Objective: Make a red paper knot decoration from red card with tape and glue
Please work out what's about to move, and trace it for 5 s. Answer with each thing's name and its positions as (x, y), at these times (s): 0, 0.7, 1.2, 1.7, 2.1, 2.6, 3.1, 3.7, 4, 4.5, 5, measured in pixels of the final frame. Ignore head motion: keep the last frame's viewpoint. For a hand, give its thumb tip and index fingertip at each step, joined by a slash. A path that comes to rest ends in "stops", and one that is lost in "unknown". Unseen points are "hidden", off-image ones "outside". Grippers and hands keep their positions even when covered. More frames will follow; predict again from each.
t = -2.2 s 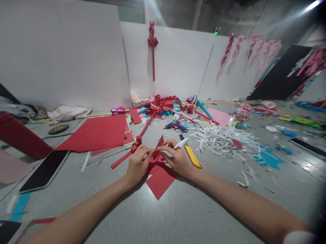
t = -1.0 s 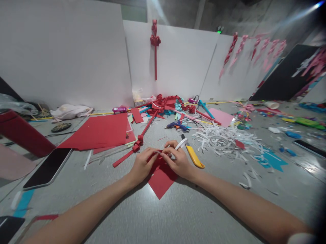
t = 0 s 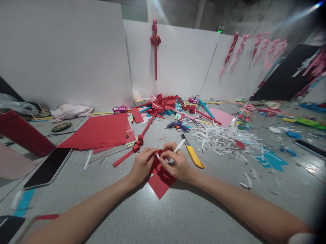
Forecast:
roll of white tape: (172, 157) (172, 158) (173, 155) (173, 154) (174, 153) (176, 152) (176, 152) (176, 152) (181, 147) (184, 144) (183, 145)
left hand: (155, 154)/(161, 152) (155, 155)/(161, 152) (156, 154)/(160, 149) (156, 153)/(162, 150) (155, 153)/(160, 150) (156, 153)/(161, 152) (155, 151)/(157, 157) (154, 151)/(156, 158) (154, 151)/(157, 156) (152, 151)/(157, 153) (151, 150)/(155, 152)
right hand: (162, 160)/(162, 160) (162, 162)/(161, 161) (164, 157)/(163, 158) (165, 154)/(164, 155) (165, 153)/(164, 154) (165, 151)/(165, 153) (165, 152)/(164, 153) (165, 151)/(164, 153) (164, 152)/(164, 153) (163, 151)/(163, 152) (163, 152)/(161, 149)

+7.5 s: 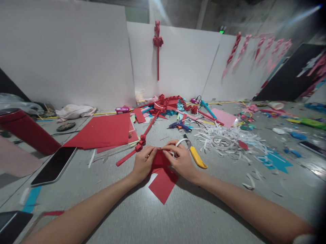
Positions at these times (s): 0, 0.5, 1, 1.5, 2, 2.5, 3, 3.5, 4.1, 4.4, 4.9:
roll of white tape: (183, 146) (184, 145) (176, 145) (177, 148) (177, 149) (177, 148) (178, 147) (177, 148) (176, 149) stops
left hand: (157, 149)/(160, 152) (154, 147)/(157, 152) (151, 143)/(152, 151) (150, 143)/(151, 151) (150, 143)/(152, 150) (150, 143)/(152, 152) (150, 144)/(151, 152) (150, 143)/(150, 152) (149, 143)/(149, 153) (150, 143)/(151, 151) (150, 143)/(151, 151)
right hand: (166, 151)/(162, 150) (168, 151)/(166, 134) (169, 147)/(168, 135) (169, 145)/(166, 139) (168, 146)/(164, 142) (168, 145)/(164, 142) (168, 145)/(165, 143) (168, 145)/(164, 144) stops

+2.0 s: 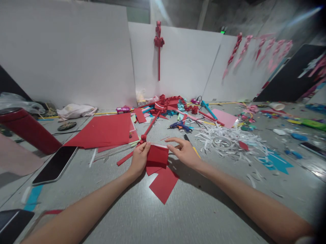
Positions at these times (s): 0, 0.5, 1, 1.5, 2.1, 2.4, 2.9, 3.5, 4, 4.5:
right hand: (169, 145)/(165, 142) (168, 145)/(164, 142) (169, 145)/(165, 143) (168, 145)/(165, 144) (169, 146)/(167, 144) (168, 145)/(166, 145) (168, 145)/(166, 146) (168, 145)/(166, 147) (168, 145)/(166, 148) (169, 145)/(167, 149)

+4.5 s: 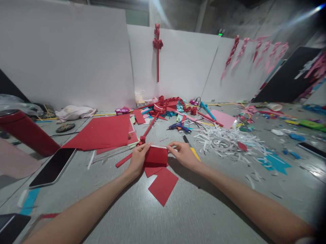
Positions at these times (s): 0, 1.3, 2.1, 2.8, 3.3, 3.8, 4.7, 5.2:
small red card piece: (156, 156) (157, 157) (159, 149) (159, 151) (157, 151) (158, 152) (161, 156) (162, 158)
left hand: (151, 144)/(154, 148) (152, 145)/(154, 151) (161, 154)/(161, 144) (158, 156)/(158, 146) (159, 155)/(162, 153) (159, 154)/(158, 155) (157, 150)/(158, 151) (158, 151)/(159, 154)
right hand: (168, 147)/(167, 150) (167, 149)/(165, 150) (166, 154)/(161, 149) (162, 162)/(156, 148) (163, 159)/(159, 152) (171, 151)/(168, 144) (170, 152)/(167, 150) (171, 151)/(168, 150)

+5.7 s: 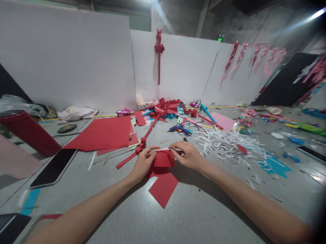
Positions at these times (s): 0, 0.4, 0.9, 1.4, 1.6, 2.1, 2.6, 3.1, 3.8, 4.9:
small red card piece: (164, 159) (164, 160) (162, 162) (161, 165) (161, 166) (161, 164) (164, 168) (162, 164) (161, 160) (160, 159)
left hand: (158, 151)/(160, 150) (160, 153)/(160, 151) (158, 150)/(159, 152) (157, 149)/(159, 149) (158, 149)/(159, 151) (156, 149)/(158, 149) (162, 154)/(161, 150) (158, 152)/(159, 150) (155, 149)/(156, 149) (154, 148)/(154, 147)

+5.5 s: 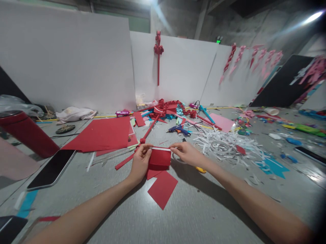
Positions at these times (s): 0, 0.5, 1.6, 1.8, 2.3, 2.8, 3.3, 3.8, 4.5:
small red card piece: (160, 159) (159, 159) (160, 158) (160, 158) (159, 157) (160, 162) (161, 163) (161, 166) (162, 168)
roll of white tape: (180, 157) (179, 156) (178, 153) (178, 153) (176, 153) (174, 155) (174, 156) (174, 157) (174, 150)
left hand: (152, 149)/(153, 147) (152, 148)/(153, 147) (156, 150)/(154, 149) (155, 149)/(153, 151) (152, 148)/(152, 151) (157, 155)/(160, 149) (160, 157)/(164, 157) (162, 157)/(164, 160) (163, 156)/(164, 160)
right hand: (171, 149)/(168, 153) (171, 149)/(168, 152) (172, 148)/(171, 152) (172, 148)/(171, 152) (170, 149)/(169, 151) (167, 155)/(165, 155) (166, 157)/(162, 154) (166, 158)/(163, 159) (167, 157)/(164, 157)

